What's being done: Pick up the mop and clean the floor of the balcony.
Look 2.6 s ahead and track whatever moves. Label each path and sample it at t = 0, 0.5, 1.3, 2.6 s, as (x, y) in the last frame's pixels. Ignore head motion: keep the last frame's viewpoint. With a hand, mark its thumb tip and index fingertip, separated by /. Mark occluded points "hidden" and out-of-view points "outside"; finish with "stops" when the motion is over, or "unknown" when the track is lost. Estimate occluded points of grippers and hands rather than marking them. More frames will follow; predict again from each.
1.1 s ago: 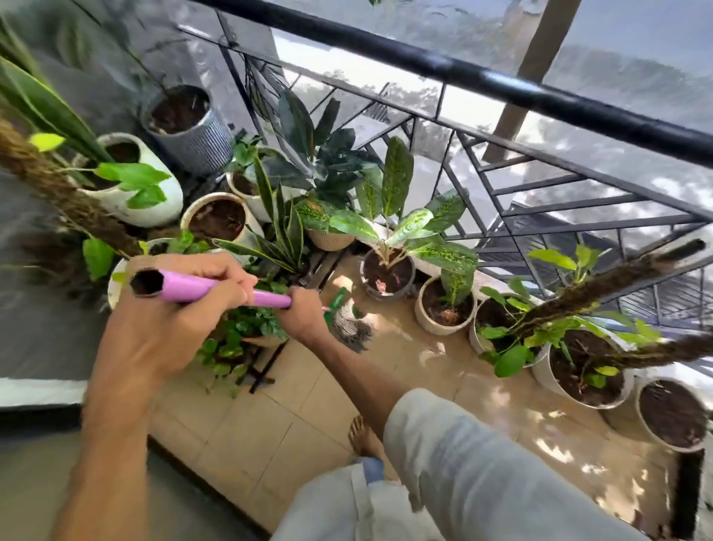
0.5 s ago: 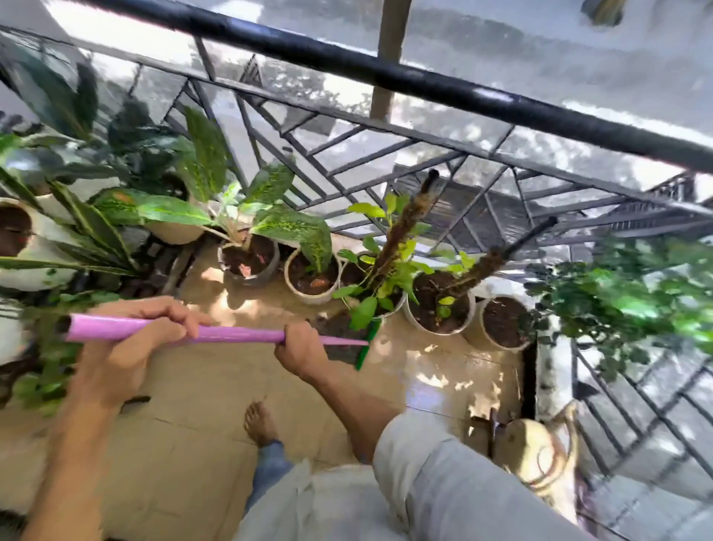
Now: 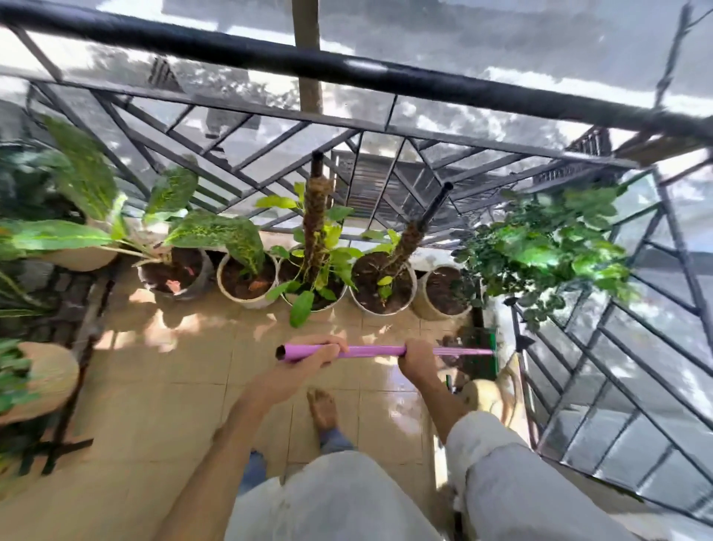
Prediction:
pink-handled string mop: (387, 351) (285, 365) outside outside
left hand: (333, 350)/(346, 356) (215, 376)/(229, 372) outside unknown
right hand: (409, 349)/(410, 348) (318, 363)/(317, 365) outside outside

